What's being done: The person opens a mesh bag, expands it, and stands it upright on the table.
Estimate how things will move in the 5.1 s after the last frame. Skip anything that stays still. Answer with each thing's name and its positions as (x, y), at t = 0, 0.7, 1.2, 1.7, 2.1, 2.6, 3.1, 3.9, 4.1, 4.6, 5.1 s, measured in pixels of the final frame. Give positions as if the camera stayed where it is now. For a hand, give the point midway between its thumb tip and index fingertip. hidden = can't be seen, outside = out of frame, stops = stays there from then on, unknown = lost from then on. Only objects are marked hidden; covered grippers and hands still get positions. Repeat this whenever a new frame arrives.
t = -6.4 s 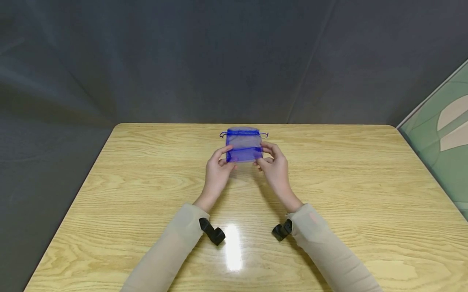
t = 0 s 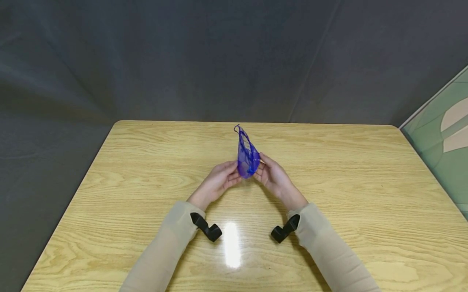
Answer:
left hand: (245, 165) (239, 158) (240, 160) (241, 163) (241, 164) (241, 163) (239, 160) (240, 163) (241, 167) stops

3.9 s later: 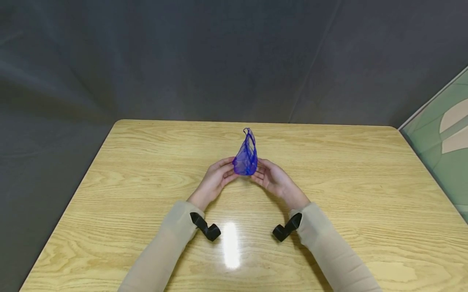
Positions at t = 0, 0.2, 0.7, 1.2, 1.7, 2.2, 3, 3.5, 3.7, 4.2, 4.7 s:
right hand: (261, 160) (261, 160) (260, 160) (264, 151) (259, 151) (262, 151) (271, 149) (271, 149) (269, 148) (267, 148) (262, 148)

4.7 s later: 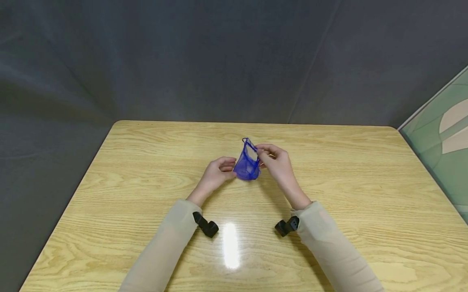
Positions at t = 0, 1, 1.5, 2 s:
left hand: (241, 167) (245, 163) (249, 162) (250, 161)
right hand: (262, 149) (263, 156) stops

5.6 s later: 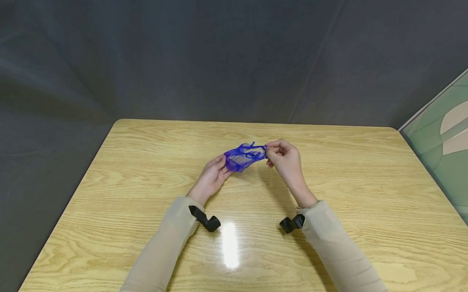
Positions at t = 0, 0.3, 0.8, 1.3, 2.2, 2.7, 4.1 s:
left hand: (233, 156) (233, 155) (233, 155) (233, 157) (239, 162) (244, 167) (249, 166)
right hand: (272, 148) (269, 148) (264, 152) (261, 158) (264, 157) (263, 157) (257, 154)

